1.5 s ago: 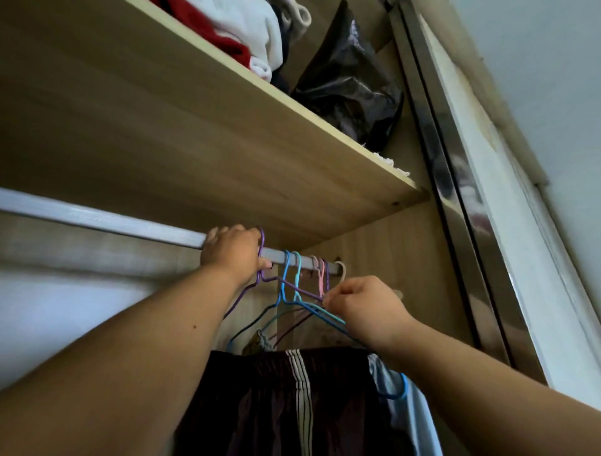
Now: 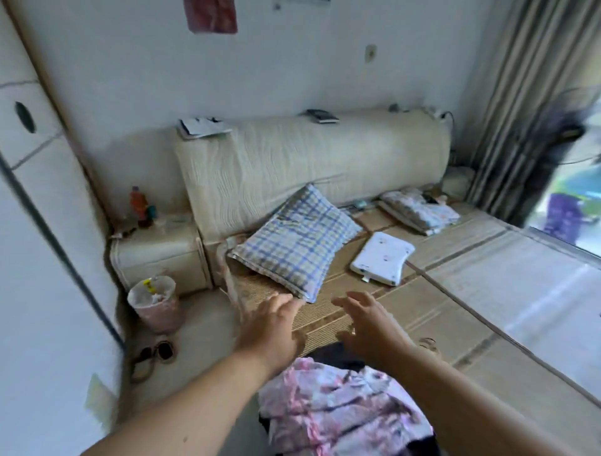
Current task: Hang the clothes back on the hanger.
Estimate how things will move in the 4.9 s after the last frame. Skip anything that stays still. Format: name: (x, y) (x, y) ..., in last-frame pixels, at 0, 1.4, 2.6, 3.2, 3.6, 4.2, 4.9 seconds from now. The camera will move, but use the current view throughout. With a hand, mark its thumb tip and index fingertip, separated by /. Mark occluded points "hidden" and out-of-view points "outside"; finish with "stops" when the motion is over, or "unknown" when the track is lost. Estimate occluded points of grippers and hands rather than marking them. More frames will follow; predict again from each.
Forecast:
bunch of clothes on hangers with pink floral dress: (338, 409) (389, 416) (391, 389) (357, 303) (285, 296) outside hidden
left hand: (309, 330)/(306, 294) (408, 396)/(402, 370) (417, 352)/(409, 334) (362, 236)/(357, 235) (256, 143)/(257, 158) outside unknown
right hand: (333, 335)/(327, 297) (440, 395)/(448, 389) (410, 360)/(415, 361) (358, 268)/(367, 278) (280, 206)/(283, 229) outside unknown

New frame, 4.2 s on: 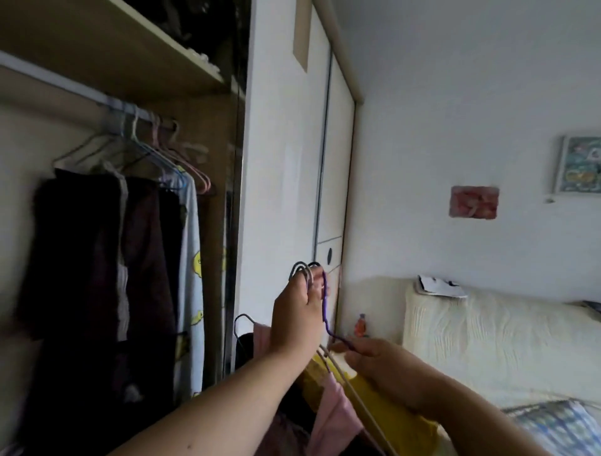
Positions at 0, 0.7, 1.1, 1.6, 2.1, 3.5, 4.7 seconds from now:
bunch of clothes on hangers with pink floral dress: (319, 418) (205, 336) (154, 258) (107, 187) (76, 177) (145, 311) hidden
left hand: (316, 279)/(325, 274) (195, 180)/(203, 178) (161, 108)/(167, 102) (109, 87)/(108, 83) (83, 96)/(64, 82) (328, 358)/(330, 320) unknown
right hand: (343, 347)/(328, 349) (229, 289)/(223, 263) (167, 200)/(177, 202) (115, 153)/(122, 152) (90, 141)/(93, 129) (338, 371)/(341, 326) unknown

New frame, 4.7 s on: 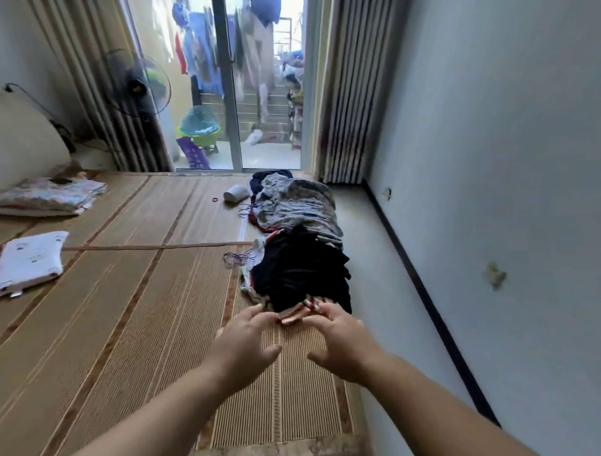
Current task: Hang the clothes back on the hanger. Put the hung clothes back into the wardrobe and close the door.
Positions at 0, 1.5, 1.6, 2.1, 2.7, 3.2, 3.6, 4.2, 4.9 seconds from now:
bunch of clothes on hangers with black top: (296, 270) (296, 270) (296, 270) (296, 270) (296, 270) (279, 273) (281, 257) (309, 203) (415, 125)
left hand: (284, 342)/(278, 306) (331, 204)/(320, 195) (319, 200)/(307, 194) (289, 197)/(275, 201) (268, 234)/(258, 239) (255, 253)/(243, 260) (247, 234)/(246, 241) (281, 178)/(278, 181) (422, 36)/(414, 34)
right hand: (303, 350)/(299, 311) (347, 199)/(334, 187) (334, 194)/(320, 180) (296, 191)/(281, 190) (269, 231)/(256, 230) (264, 252)/(253, 251) (273, 236)/(266, 236) (305, 188)/(301, 185) (384, 88)/(386, 107)

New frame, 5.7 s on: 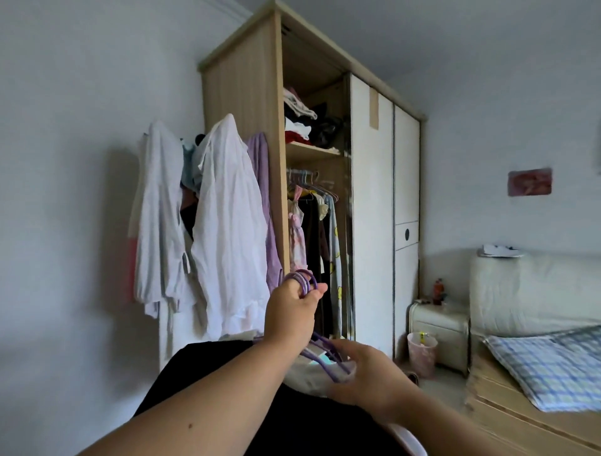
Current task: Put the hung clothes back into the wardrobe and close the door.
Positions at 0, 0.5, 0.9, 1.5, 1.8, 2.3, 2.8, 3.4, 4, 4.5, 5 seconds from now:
bunch of clothes on hangers with black top: (296, 418) (315, 337) (323, 306) (325, 266) (339, 249) (322, 222) (302, 207) (286, 197) (284, 200) (288, 204) (301, 211)
left hand: (320, 285)/(321, 292) (316, 260)/(320, 255) (334, 253)/(337, 250) (339, 224)/(338, 228) (337, 213)/(335, 219) (316, 188)/(313, 191) (298, 171)/(296, 171) (284, 166)/(279, 166) (283, 173)/(275, 165) (279, 174)/(277, 163) (338, 212)/(337, 199)
right hand: (326, 390)/(318, 345) (328, 305)/(327, 288) (339, 285)/(344, 273) (339, 252)/(343, 242) (342, 237)/(341, 229) (324, 209)/(321, 203) (303, 191)/(305, 191) (287, 183)/(289, 182) (286, 183)/(285, 179) (293, 185)/(293, 184) (335, 215)/(334, 204)

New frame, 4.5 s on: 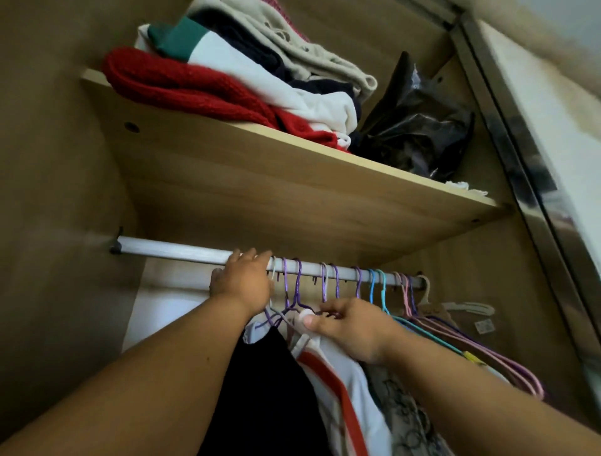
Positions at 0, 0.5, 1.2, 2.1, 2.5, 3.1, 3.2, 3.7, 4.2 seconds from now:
bunch of clothes on hangers with black top: (286, 400) (272, 450) stops
left hand: (271, 276)/(269, 245) outside/(592, 438) unknown
right hand: (300, 317)/(316, 313) outside unknown

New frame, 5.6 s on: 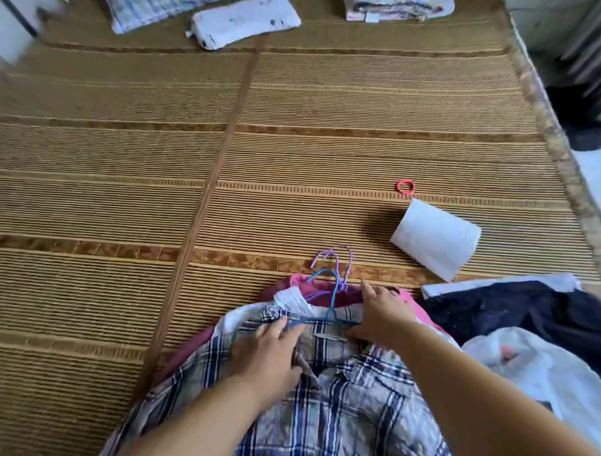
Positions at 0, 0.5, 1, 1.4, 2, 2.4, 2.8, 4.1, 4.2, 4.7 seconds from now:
bunch of clothes on hangers with plaid shirt: (315, 395) (304, 428) outside hidden hidden hidden hidden hidden hidden hidden
left hand: (300, 363)/(303, 316) (314, 336)/(302, 290) (167, 420)/(211, 381) unknown
right hand: (344, 328)/(362, 277) (326, 354)/(352, 346) outside unknown

